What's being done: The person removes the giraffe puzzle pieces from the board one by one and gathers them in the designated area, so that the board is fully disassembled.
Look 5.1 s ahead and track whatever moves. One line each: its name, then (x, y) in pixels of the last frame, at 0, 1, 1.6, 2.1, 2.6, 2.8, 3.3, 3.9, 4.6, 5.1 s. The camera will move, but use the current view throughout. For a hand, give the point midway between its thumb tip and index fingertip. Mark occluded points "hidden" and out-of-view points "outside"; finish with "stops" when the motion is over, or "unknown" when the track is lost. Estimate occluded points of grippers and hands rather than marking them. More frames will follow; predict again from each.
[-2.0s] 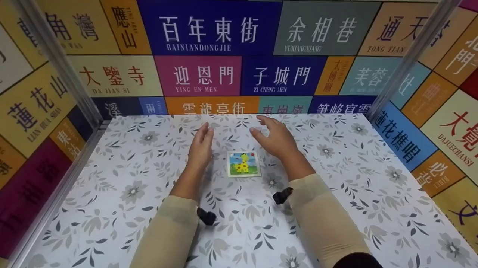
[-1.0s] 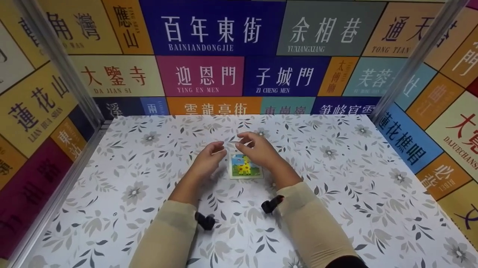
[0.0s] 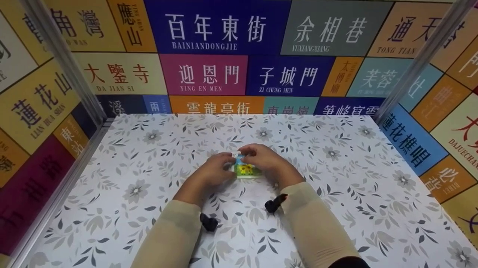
light blue sky puzzle piece: (240, 159) (240, 160) (239, 160) (239, 159) (238, 158) (239, 157) (239, 157) (262, 146) (269, 151) (270, 151)
right hand: (246, 152) (243, 157) (244, 158) (243, 158) (243, 156) (243, 155) (244, 153) (267, 140) (275, 144) (276, 146)

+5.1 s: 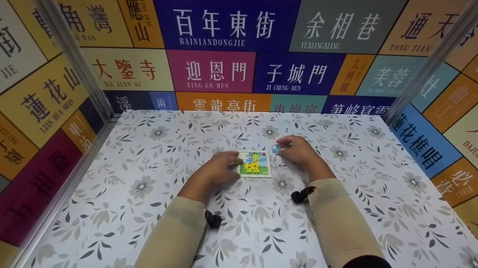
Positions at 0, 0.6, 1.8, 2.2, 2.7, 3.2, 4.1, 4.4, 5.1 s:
giraffe head puzzle piece: (255, 156) (255, 156) (255, 156) (255, 157) (254, 157) (255, 156) (258, 150) (275, 144) (291, 147)
right hand: (283, 145) (281, 143) (258, 152) (256, 155) (254, 157) (258, 152) (261, 147) (276, 140) (295, 141)

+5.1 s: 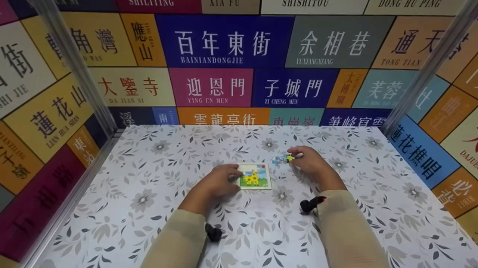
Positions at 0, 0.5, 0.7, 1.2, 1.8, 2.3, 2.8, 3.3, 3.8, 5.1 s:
blue puzzle piece with red mark: (262, 167) (262, 167) (262, 167) (262, 167) (262, 167) (261, 170) (261, 171) (262, 169) (261, 168) (286, 154)
right hand: (294, 153) (294, 154) (294, 152) (275, 153) (265, 158) (263, 168) (263, 170) (262, 167) (265, 165) (293, 149)

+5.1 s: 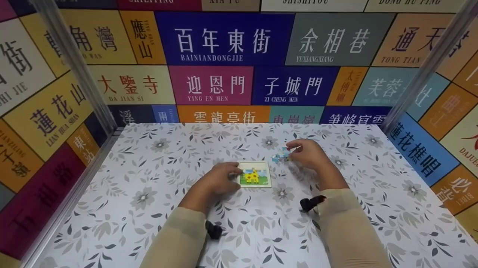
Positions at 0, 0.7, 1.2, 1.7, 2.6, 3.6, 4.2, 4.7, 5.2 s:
blue puzzle piece with red mark: (286, 152) (300, 157) stops
right hand: (293, 147) (307, 153) (308, 154) (304, 150) (257, 154) (250, 169) stops

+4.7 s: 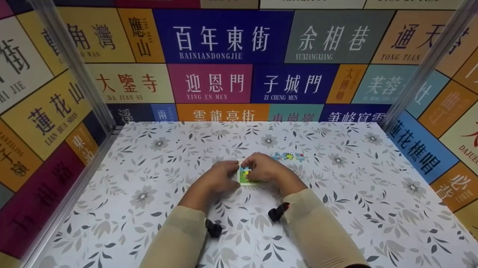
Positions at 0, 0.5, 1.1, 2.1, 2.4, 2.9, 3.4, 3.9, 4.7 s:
blue and green puzzle piece: (246, 170) (246, 171) (255, 164) (277, 165) stops
right hand: (250, 169) (250, 169) (259, 159) (282, 161) (283, 163) (283, 161) (269, 159) (255, 157) (257, 167)

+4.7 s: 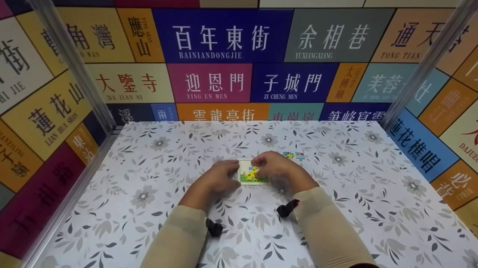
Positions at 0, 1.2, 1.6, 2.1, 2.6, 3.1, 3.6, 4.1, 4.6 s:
yellow giraffe body puzzle piece: (255, 170) (254, 168) (260, 163) (280, 160) (290, 164) (290, 165) (290, 165) (289, 165) (286, 165)
right hand: (258, 166) (259, 164) (266, 157) (286, 154) (296, 157) (296, 159) (296, 158) (295, 159) (290, 156)

